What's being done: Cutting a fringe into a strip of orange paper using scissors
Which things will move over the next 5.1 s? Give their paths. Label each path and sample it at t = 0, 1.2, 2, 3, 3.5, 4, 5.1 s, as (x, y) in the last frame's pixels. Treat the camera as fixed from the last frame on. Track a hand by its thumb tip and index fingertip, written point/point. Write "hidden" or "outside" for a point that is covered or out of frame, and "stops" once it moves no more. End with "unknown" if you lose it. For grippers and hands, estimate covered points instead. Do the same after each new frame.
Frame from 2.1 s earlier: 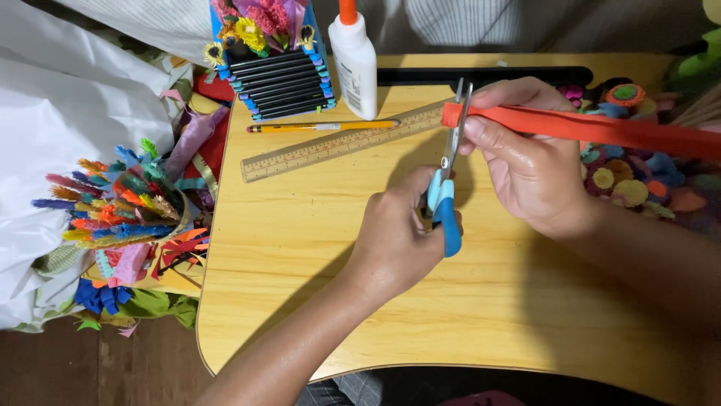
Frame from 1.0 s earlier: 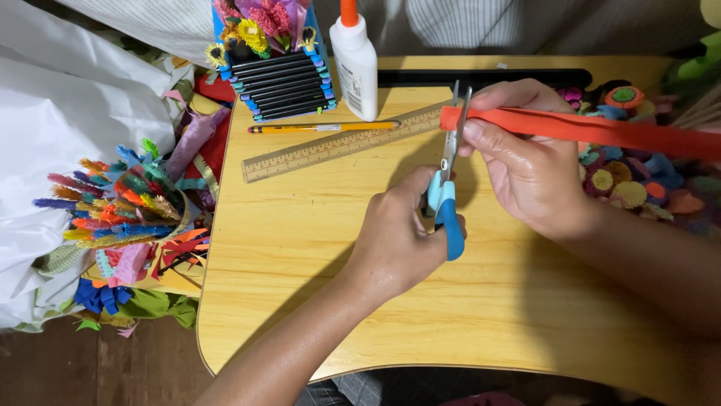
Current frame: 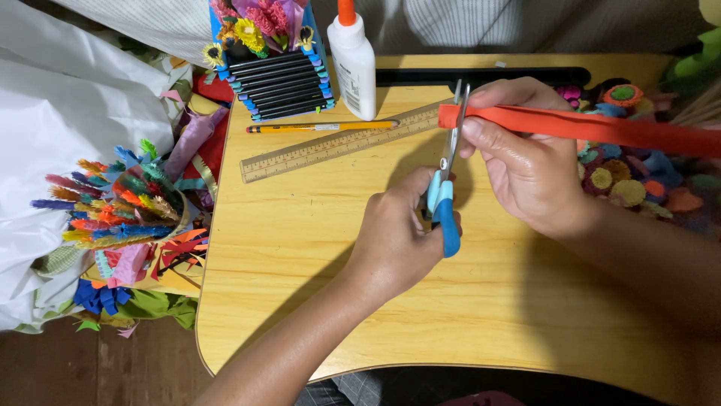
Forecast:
left hand: (453, 219)/(453, 194) (455, 222)/(439, 211) (446, 223)/(453, 202) (455, 221)/(456, 195) (458, 222)/(454, 197) (458, 222)/(451, 199) (461, 221)/(455, 188)

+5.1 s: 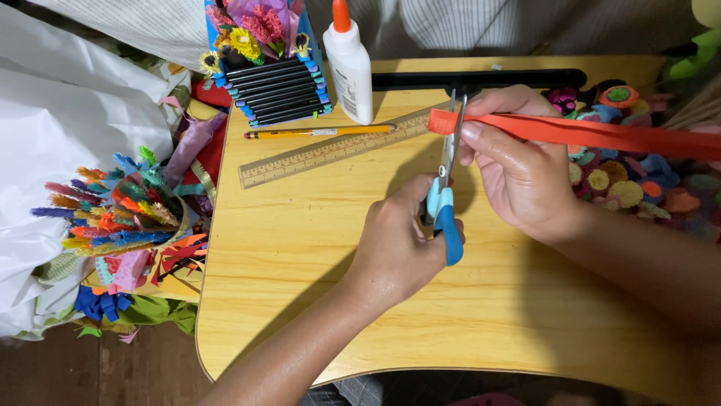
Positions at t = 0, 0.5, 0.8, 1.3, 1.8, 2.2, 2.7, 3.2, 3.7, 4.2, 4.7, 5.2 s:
left hand: (457, 225)/(451, 193) (449, 225)/(453, 196) (456, 228)/(451, 197) (455, 226)/(444, 209) (453, 230)/(450, 190) (445, 228)/(447, 175) (437, 225)/(446, 180) (452, 226)/(448, 191) (456, 225)/(452, 188) (452, 224)/(444, 209) (455, 225)/(450, 186) (457, 229)/(449, 191)
right hand: (468, 129)/(475, 112) (470, 126)/(481, 111) (468, 129)/(480, 110) (468, 129)/(477, 111) (476, 130)/(488, 112) (481, 127)/(489, 106) (481, 128)/(491, 112) (471, 132)/(478, 113) stops

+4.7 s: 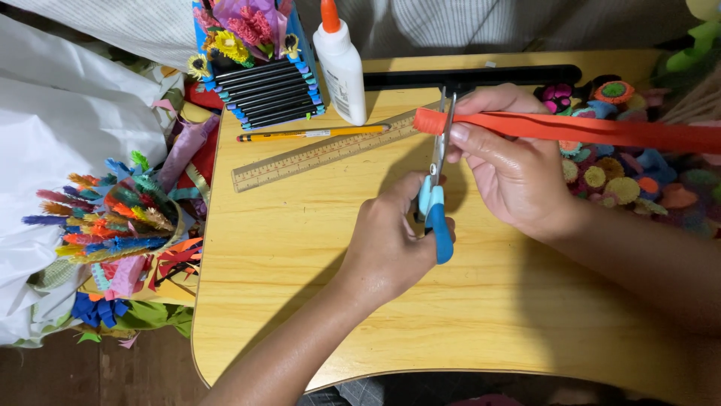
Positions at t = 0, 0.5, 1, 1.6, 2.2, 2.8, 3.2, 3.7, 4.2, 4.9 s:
left hand: (450, 223)/(444, 184) (452, 228)/(444, 190) (448, 224)/(444, 195) (449, 223)/(444, 194) (442, 222)/(436, 213) (437, 222)/(429, 218) (449, 223)/(442, 197) stops

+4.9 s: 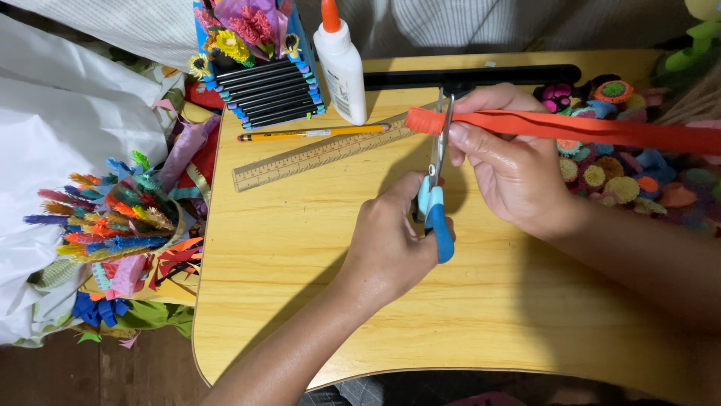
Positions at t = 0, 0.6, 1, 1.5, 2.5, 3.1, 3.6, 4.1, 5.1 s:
left hand: (446, 224)/(440, 195) (444, 223)/(441, 195) (449, 226)/(441, 195) (447, 226)/(439, 201) (442, 223)/(438, 200) (440, 223)/(439, 202) (436, 224)/(432, 212) (439, 222)/(435, 207) (447, 226)/(441, 203)

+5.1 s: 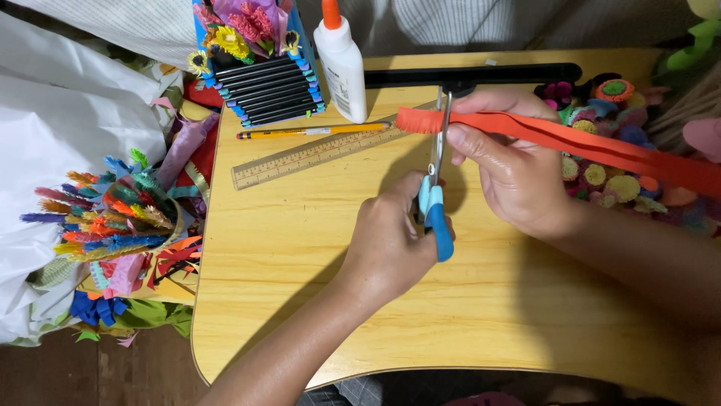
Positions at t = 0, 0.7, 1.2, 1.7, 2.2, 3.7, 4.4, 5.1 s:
blue-handled scissors: (434, 175) (406, 209) (417, 223) (417, 223) (417, 223) (417, 223) (418, 226) (411, 226)
orange paper strip: (558, 136) (573, 114) (542, 168) (524, 175) (515, 178) (510, 154) (539, 130) (541, 129)
left hand: (445, 224)/(440, 200) (367, 234)/(376, 210) (367, 158)/(374, 159) (396, 161)/(389, 171) (394, 162)/(395, 169) (400, 179)/(384, 164) (383, 249)/(403, 212) (365, 239)/(385, 219)
right hand: (450, 133)/(459, 111) (470, 102)/(480, 87) (433, 144)/(438, 134) (423, 154)/(425, 141) (415, 162)/(425, 144) (422, 157)/(421, 143) (449, 123)/(456, 110) (470, 117)/(457, 111)

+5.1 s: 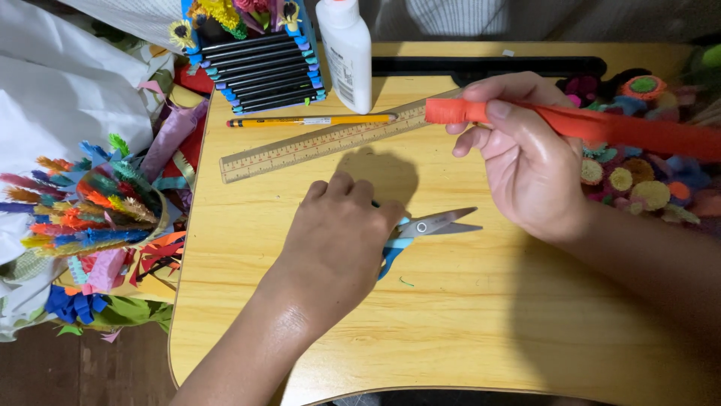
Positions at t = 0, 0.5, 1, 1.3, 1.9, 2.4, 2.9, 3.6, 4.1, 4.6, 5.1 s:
blue-handled scissors: (417, 229) (366, 144) (411, 148) (437, 168) stops
orange paper strip: (578, 124) (620, 96) (623, 112) (611, 130) (586, 142) (583, 138) (578, 136) stops
left hand: (365, 242)/(387, 220) (332, 213)/(353, 175) (424, 211)/(427, 149) (429, 226)/(440, 167) (427, 226)/(434, 183) (423, 222)/(436, 173) (420, 224)/(436, 173) (422, 226)/(434, 175) (424, 225)/(436, 174) (422, 229)/(434, 172) (422, 228)/(439, 178)
right hand: (492, 108)/(478, 100) (513, 69)/(525, 55) (509, 84)/(525, 70) (489, 106)/(509, 89) (475, 127)/(496, 108) stops

